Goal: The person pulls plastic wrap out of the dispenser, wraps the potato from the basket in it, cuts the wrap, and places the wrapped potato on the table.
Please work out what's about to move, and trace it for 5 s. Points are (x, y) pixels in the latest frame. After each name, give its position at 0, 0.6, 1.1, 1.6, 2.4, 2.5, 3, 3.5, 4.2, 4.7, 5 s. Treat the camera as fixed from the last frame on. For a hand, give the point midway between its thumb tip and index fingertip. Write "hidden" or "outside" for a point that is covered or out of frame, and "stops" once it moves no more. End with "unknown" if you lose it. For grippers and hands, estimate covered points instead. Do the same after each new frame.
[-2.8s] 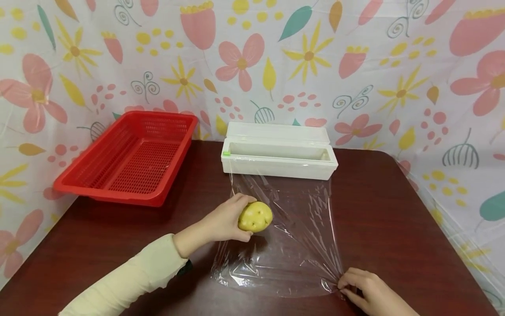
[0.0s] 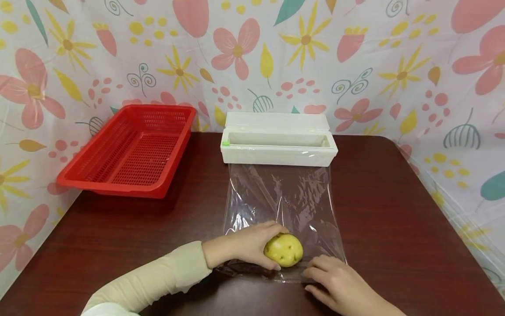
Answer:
yellow potato: (283, 250) (283, 250) (282, 250) (283, 250) (282, 248) (283, 249) (281, 247) (280, 248) (281, 244) (282, 238) (282, 235)
clear plastic wrap sheet: (283, 222) (283, 221) (281, 219) (282, 218) (282, 216) (282, 217) (281, 215) (281, 215) (281, 211) stops
left hand: (292, 251) (291, 251) (290, 248) (291, 257) (286, 249) (286, 248) (287, 247) (285, 246) (284, 242) (283, 232) (282, 227)
right hand: (309, 283) (301, 279) (305, 276) (305, 268) (305, 263) (305, 264) (303, 264) (302, 260) (303, 243) (303, 234) (302, 230)

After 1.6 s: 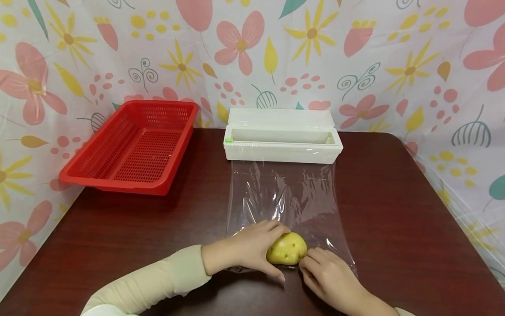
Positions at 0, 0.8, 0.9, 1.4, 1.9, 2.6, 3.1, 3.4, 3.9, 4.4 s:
yellow potato: (287, 248) (287, 247) (287, 248) (286, 246) (284, 247) (285, 242) (287, 237) (287, 234) (287, 230) (285, 227)
clear plastic wrap sheet: (286, 217) (286, 215) (287, 215) (285, 213) (285, 213) (286, 209) (286, 207) (286, 206) (287, 203) (284, 202)
left hand: (296, 256) (291, 248) (291, 247) (291, 245) (290, 245) (288, 241) (287, 231) (286, 225) (286, 219) (288, 221)
right hand: (310, 268) (310, 263) (310, 263) (308, 263) (307, 259) (308, 242) (308, 233) (306, 228) (306, 220) (307, 226)

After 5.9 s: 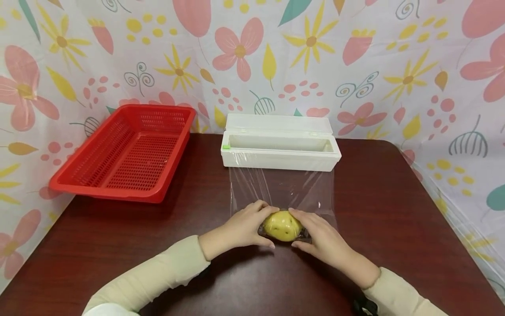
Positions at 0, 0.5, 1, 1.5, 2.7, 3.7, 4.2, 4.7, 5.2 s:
yellow potato: (282, 226) (280, 219) (280, 217) (280, 213) (281, 200) (279, 185) (278, 179) stops
clear plastic wrap sheet: (282, 205) (282, 199) (283, 197) (283, 195) (284, 186) (286, 180) (280, 173) stops
left hand: (285, 228) (282, 221) (281, 218) (275, 213) (287, 201) (288, 177) (284, 179) stops
right hand: (300, 227) (296, 219) (297, 217) (295, 215) (298, 199) (289, 189) (290, 182) (291, 178) (293, 179)

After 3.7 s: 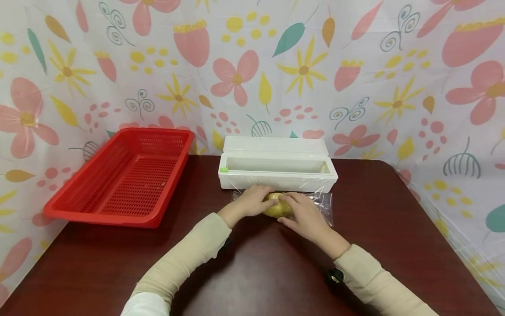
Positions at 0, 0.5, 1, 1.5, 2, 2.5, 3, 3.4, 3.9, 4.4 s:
clear plastic wrap sheet: (282, 202) (277, 196) (276, 194) (277, 194) (275, 197) (274, 200) (271, 202) (248, 196) stops
left hand: (285, 196) (281, 198) (279, 196) (279, 195) (251, 205) (246, 204) (236, 175) (234, 166) stops
right hand: (287, 208) (288, 201) (288, 198) (291, 198) (292, 199) (290, 200) (288, 194) (276, 179) (245, 167) (230, 168)

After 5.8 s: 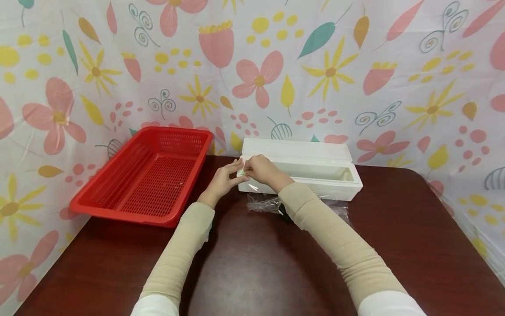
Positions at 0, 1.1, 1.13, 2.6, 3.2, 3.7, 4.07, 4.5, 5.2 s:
green slide cutter: (241, 173) (249, 175) (249, 175) (302, 177) (326, 178) (333, 179) (348, 179) (348, 179) (357, 181)
right hand: (255, 174) (261, 175) (261, 175) (309, 178) (334, 179) (343, 181) (357, 181) (361, 181) (378, 203)

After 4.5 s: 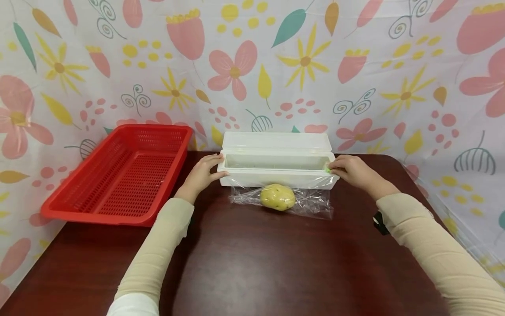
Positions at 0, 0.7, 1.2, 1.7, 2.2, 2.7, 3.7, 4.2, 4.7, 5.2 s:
left hand: (234, 167) (234, 166) (235, 166) (235, 163) (254, 178) (274, 184) (286, 187) (284, 193) (283, 195) (283, 199)
right hand: (339, 170) (357, 191) (355, 184) (343, 172) (314, 181) (293, 180) (292, 184) (292, 188) (288, 196) (288, 202)

